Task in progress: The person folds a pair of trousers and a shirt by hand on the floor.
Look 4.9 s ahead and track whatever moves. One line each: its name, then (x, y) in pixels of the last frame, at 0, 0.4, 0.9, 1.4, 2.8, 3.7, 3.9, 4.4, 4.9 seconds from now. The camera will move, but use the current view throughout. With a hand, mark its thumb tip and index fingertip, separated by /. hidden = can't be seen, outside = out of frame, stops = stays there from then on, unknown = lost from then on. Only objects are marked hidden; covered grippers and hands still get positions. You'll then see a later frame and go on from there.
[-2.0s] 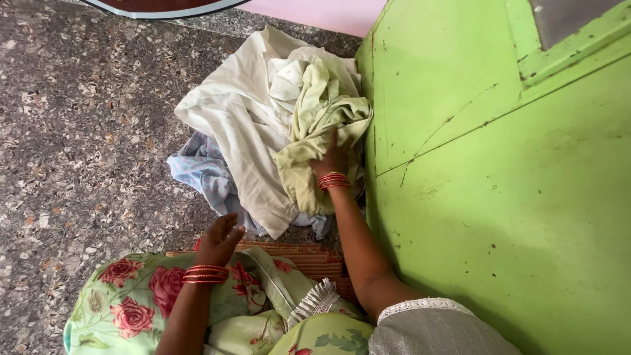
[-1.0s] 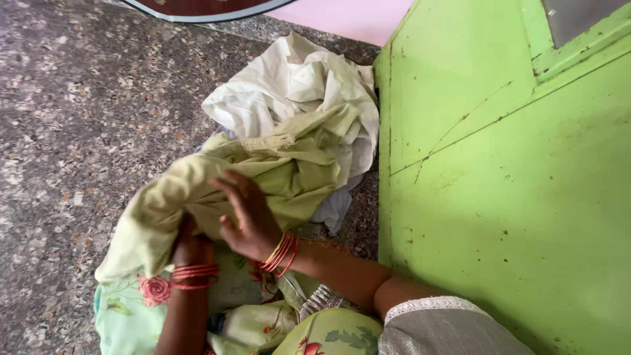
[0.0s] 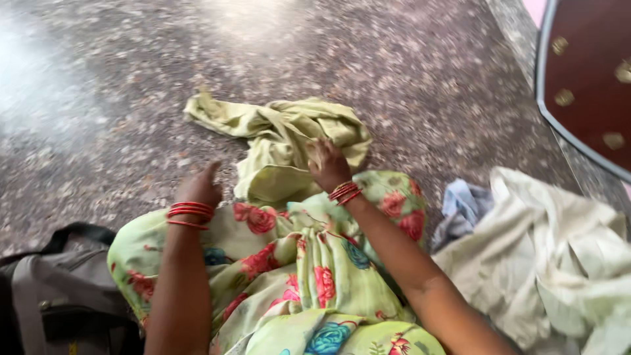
light green shirt: (294, 140) (282, 147) (260, 160) (261, 159) (216, 91) (234, 165) (227, 161) (225, 164) (221, 167)
left hand: (215, 188)/(216, 165) (225, 186)/(219, 168) (238, 180)/(221, 153) (260, 189)/(253, 181) (19, 46)/outside (228, 167)/(229, 164) (242, 178)/(241, 168) (244, 188)/(242, 185) (250, 184)/(247, 184)
right hand: (307, 161)/(315, 135) (309, 162)/(329, 148) (250, 204)/(247, 197) (262, 182)/(253, 174) outside (266, 169)/(269, 155) (284, 172)/(279, 161) (266, 187)/(256, 175) (286, 183)/(286, 172)

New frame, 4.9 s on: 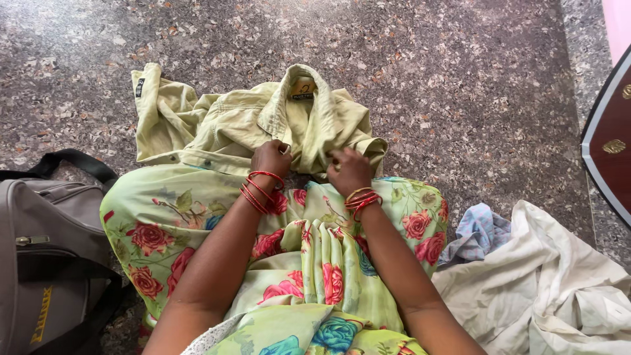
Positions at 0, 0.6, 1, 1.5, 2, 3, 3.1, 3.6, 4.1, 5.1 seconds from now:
left hand: (290, 151)/(287, 150) (300, 157)/(300, 140) (300, 153)/(304, 150) (302, 156)/(306, 143) (302, 155)/(301, 137) (300, 154)/(297, 138) (300, 153)/(296, 138) (299, 146)/(296, 135) (299, 147)/(296, 131) (272, 144)/(266, 142)
right hand: (329, 163)/(332, 151) (320, 153)/(319, 152) (311, 156)/(312, 156) (307, 156)/(314, 161) (310, 154)/(314, 160) (310, 155)/(308, 154) (308, 154)/(306, 154) (299, 153)/(302, 149) (308, 151)/(308, 146) (366, 137)/(364, 134)

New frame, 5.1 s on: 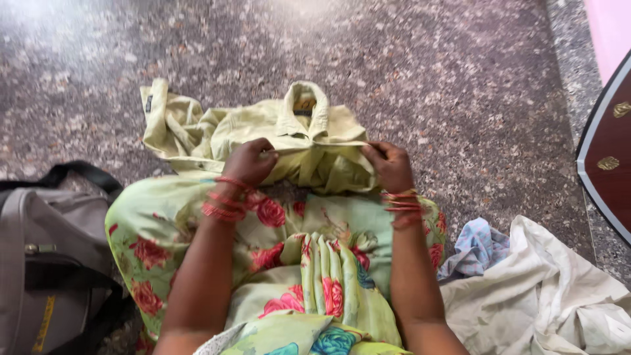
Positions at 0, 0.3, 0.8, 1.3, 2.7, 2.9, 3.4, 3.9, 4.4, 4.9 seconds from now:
light green shirt: (276, 136) (309, 146) (291, 122) (290, 123) (285, 128) stops
left hand: (276, 157)/(269, 154) (271, 99)/(273, 97) (299, 170)/(298, 167) (299, 168)/(297, 160) (304, 166)/(296, 153) (303, 166)/(298, 153) (296, 165)/(289, 150) (300, 158)/(293, 151) (300, 161)/(300, 153) (284, 167)/(288, 159)
right hand: (365, 149)/(363, 146) (376, 95)/(378, 98) (316, 172)/(316, 166) (312, 167)/(311, 164) (313, 165)/(310, 163) (310, 168)/(309, 164) (303, 170)/(305, 165) (311, 163)/(312, 160) (335, 143)/(339, 141) (322, 116)/(334, 96)

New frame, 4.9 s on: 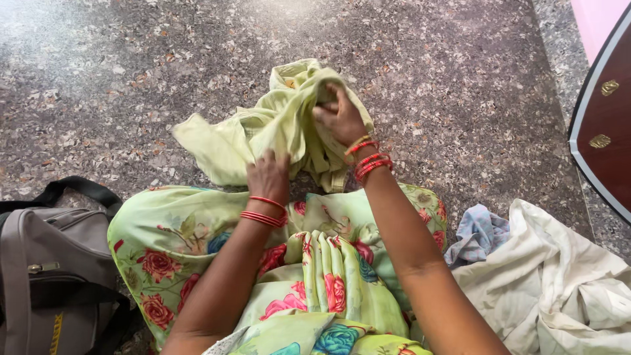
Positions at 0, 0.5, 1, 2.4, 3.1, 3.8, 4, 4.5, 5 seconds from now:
light green shirt: (281, 128) (275, 130) (274, 124) (289, 90) (288, 93) stops
left hand: (283, 166)/(285, 158) (287, 152)/(290, 149) (289, 140)/(290, 131) (309, 110)/(308, 96) (302, 109)/(299, 96) (301, 116)/(294, 104) (295, 117)/(287, 107) (294, 118)/(283, 105) (293, 119)/(279, 105)
right hand: (317, 112)/(327, 91) (315, 147)/(317, 140) (306, 135)/(307, 130) (315, 105)/(313, 102) (312, 115)/(310, 110) (304, 111)/(309, 106) (302, 114)/(303, 103) (306, 115)/(304, 101) (303, 118)/(302, 106)

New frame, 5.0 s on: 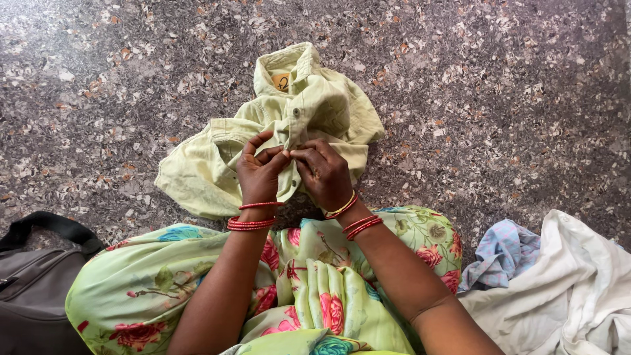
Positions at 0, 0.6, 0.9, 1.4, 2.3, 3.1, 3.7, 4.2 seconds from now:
left hand: (287, 152)/(271, 133) (290, 151)/(280, 132) (291, 153)/(284, 135) (292, 152)/(275, 129) (287, 161)/(284, 155) (300, 167)/(296, 163) (300, 161)/(297, 154) (299, 159)/(300, 150)
right hand: (297, 161)/(294, 151) (303, 157)/(299, 145) (305, 157)/(300, 147) (303, 152)/(300, 149) (307, 170)/(316, 153) (305, 167)/(313, 163) (307, 161)/(312, 157) (307, 163)/(310, 158)

